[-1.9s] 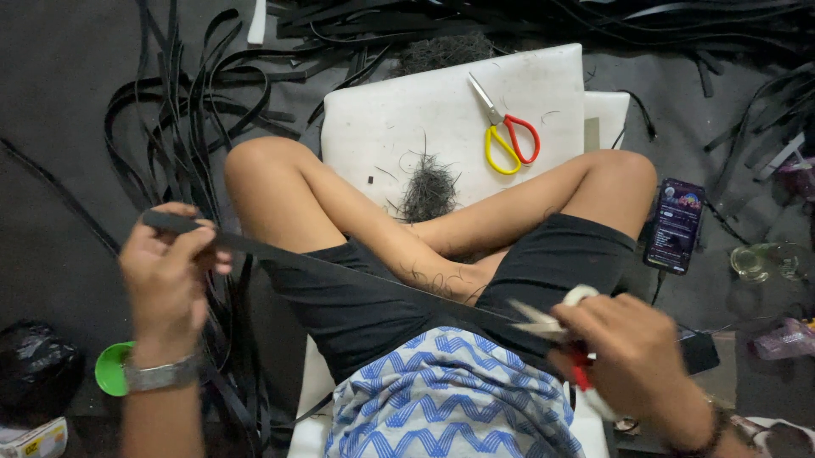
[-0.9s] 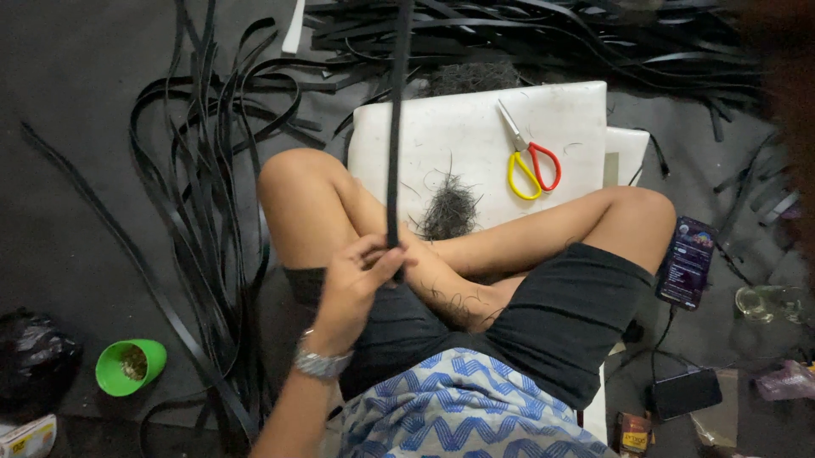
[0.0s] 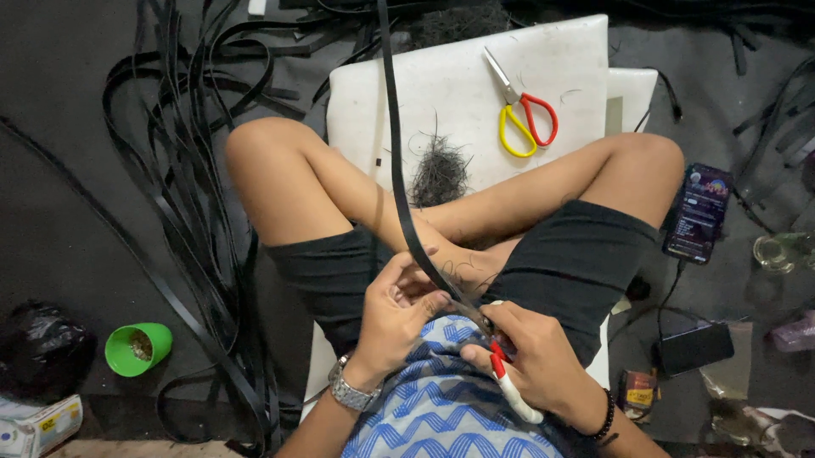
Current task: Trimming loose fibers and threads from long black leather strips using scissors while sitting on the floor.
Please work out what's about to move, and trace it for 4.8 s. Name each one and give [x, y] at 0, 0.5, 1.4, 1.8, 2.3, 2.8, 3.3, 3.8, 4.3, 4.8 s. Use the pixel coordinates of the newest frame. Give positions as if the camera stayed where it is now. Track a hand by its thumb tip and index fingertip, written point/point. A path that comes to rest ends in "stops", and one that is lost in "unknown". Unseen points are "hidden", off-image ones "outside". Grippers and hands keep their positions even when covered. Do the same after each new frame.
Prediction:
long black leather strip: [395, 146] [394, 162] [400, 163] [399, 162] [405, 166] [410, 167] [375, 173] [389, 181] [405, 189] [410, 195]
left hand: [448, 301]/[437, 248] [444, 306]/[429, 255] [447, 308]/[430, 257] [447, 313]/[430, 259] [457, 321]/[437, 264] [427, 294]/[429, 253] [419, 282]/[398, 235] [431, 300]/[410, 251] [447, 314]/[427, 263] [453, 319]/[434, 267]
right hand: [465, 355]/[478, 324] [465, 353]/[480, 322] [469, 347]/[482, 334] [469, 346]/[482, 331] [473, 343]/[478, 331] [468, 335]/[467, 326] [480, 355]/[484, 344] [478, 350]/[487, 335] [478, 344]/[484, 339] [477, 344]/[484, 331]

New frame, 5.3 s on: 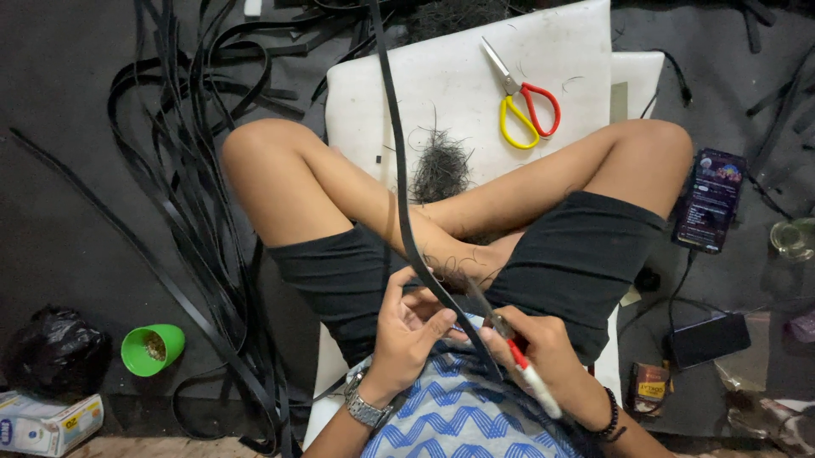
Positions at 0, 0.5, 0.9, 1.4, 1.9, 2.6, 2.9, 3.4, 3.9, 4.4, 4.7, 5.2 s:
long black leather strip: [402, 191] [394, 202] [395, 209] [401, 217] [401, 222] [382, 234] [398, 234] [403, 238] [400, 245] [400, 252] [409, 251] [412, 257]
scissors with red and white handles: [509, 342] [526, 342] [500, 350] [498, 348] [505, 337] [521, 352] [501, 347] [498, 343] [513, 325] [532, 350] [506, 344] [499, 340]
left hand: [449, 319]/[428, 269] [417, 278]/[412, 250] [434, 296]/[425, 269] [439, 306]/[431, 277] [438, 306]/[429, 277] [412, 275]/[407, 258] [432, 290]/[425, 273] [436, 295]/[430, 278] [430, 285]/[425, 267] [409, 273]/[405, 254] [435, 290]/[430, 273] [437, 299]/[432, 280]
right hand: [485, 336]/[485, 334] [493, 340]/[492, 348] [480, 345]/[487, 335] [479, 341]/[487, 333] [483, 332]/[491, 336] [494, 350]/[503, 347] [477, 342]/[489, 333] [475, 334]/[489, 328] [482, 321]/[496, 332] [508, 351]/[514, 351] [486, 338]/[493, 327] [477, 334]/[491, 327]

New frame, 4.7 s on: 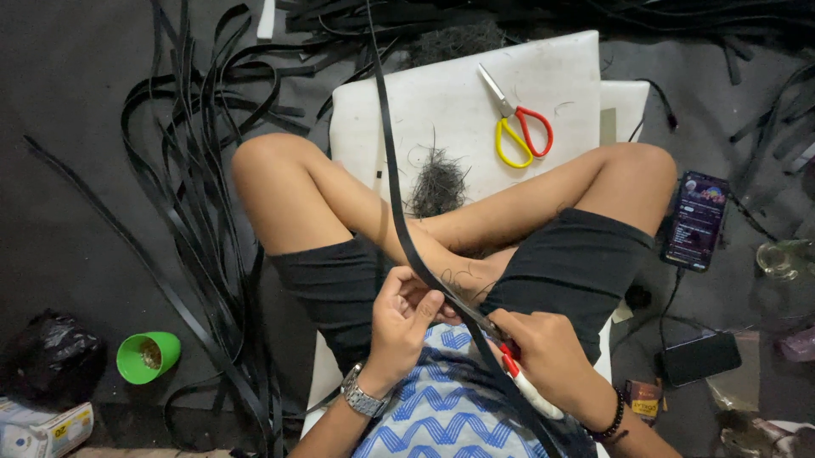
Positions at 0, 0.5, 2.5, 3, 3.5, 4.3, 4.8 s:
long black leather strip: [414, 258] [416, 264] [415, 271] [426, 282] [415, 282] [419, 288] [423, 288]
scissors with red and white handles: [504, 350] [497, 346] [499, 351] [502, 355] [505, 359] [495, 352] [535, 367]
left hand: [438, 296]/[433, 279] [440, 304]/[435, 287] [429, 296]/[428, 281] [421, 287]/[420, 273] [422, 299]/[422, 281] [435, 314]/[434, 300] [390, 269]/[386, 255]
right hand: [485, 343]/[492, 334] [477, 340]/[490, 334] [494, 422]/[502, 417] unknown

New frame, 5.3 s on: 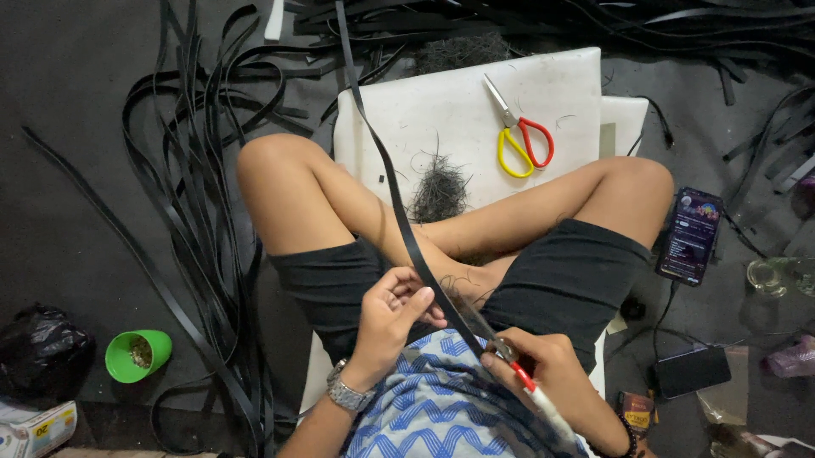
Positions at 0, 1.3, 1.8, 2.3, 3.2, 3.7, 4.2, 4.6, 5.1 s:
long black leather strip: [437, 293] [428, 297] [430, 305] [434, 304] [431, 304] [431, 313] [436, 312] stops
scissors with red and white handles: [513, 364] [499, 357] [518, 357] [500, 369] [485, 355] [495, 368] [485, 361] stops
left hand: [427, 295]/[431, 282] [437, 319]/[437, 305] [409, 291]/[409, 278] [424, 302]/[417, 279] [442, 324]/[435, 305] [410, 293]/[413, 276] [422, 303]/[418, 288] [429, 311]/[425, 299] [434, 321]/[432, 307]
right hand: [490, 361]/[490, 361] [482, 353]/[490, 355] [483, 355]/[496, 373] [480, 366]/[485, 360] [470, 349]/[479, 344] [467, 365]/[471, 370] [462, 353]/[473, 343] [469, 349]/[477, 345] [473, 355]/[478, 356]

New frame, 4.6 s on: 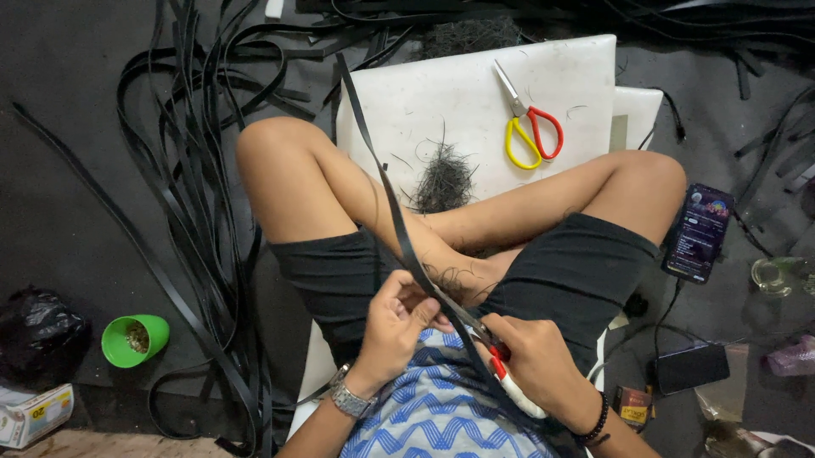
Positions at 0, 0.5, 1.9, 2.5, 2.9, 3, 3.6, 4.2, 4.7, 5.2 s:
long black leather strip: [446, 308] [448, 311] [450, 311] [459, 316] [453, 316] [458, 319] [458, 317] [461, 323] stops
scissors with red and white handles: [493, 352] [495, 356] [491, 350] [512, 348] [530, 351] [520, 361] [496, 354] [493, 349] [506, 351] [511, 359]
left hand: [438, 305]/[434, 292] [443, 314]/[440, 301] [441, 306]/[435, 287] [445, 307]/[440, 283] [412, 269]/[411, 249] [417, 274]/[412, 252] [432, 296]/[425, 275] [449, 315]/[444, 292] [453, 318]/[449, 294] [416, 278]/[415, 263]
right hand: [477, 344]/[484, 340] [480, 350]/[486, 351] [474, 343]/[482, 339] [482, 344]/[487, 357] [503, 354]/[500, 355] [498, 359]/[500, 353] [480, 344]/[488, 344] [480, 344]/[487, 340] [478, 347]/[484, 361] [490, 356]/[493, 346]

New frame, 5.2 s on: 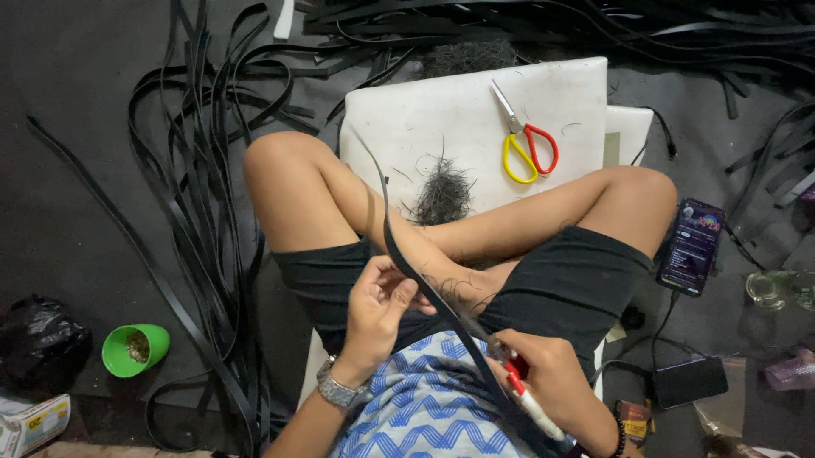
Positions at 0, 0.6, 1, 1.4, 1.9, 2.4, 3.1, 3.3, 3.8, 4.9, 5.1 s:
long black leather strip: [461, 331] [461, 340] [465, 344] [468, 348] [467, 353] [468, 357] [469, 358] stops
scissors with red and white handles: [508, 366] [496, 366] [492, 361] [511, 358] [512, 367] [490, 363] [498, 354] [504, 360] [500, 365] [492, 360] [494, 359]
left hand: [414, 286]/[413, 271] [431, 306]/[430, 294] [441, 316]/[440, 304] [443, 320]/[442, 304] [415, 286]/[413, 274] [431, 305]/[430, 295] [439, 317]/[438, 306] [439, 314]/[442, 298] [418, 290]/[417, 279] [445, 318]/[445, 308] [447, 320]/[445, 312]
right hand: [487, 363]/[489, 353] [479, 356]/[489, 357] [474, 354]/[485, 348] [481, 347]/[485, 360] [492, 362]/[493, 359] [473, 353]/[487, 350] [480, 347]/[490, 352] [477, 354]/[482, 366] [482, 359]/[484, 343] [478, 354]/[486, 341] [481, 352]/[485, 347]

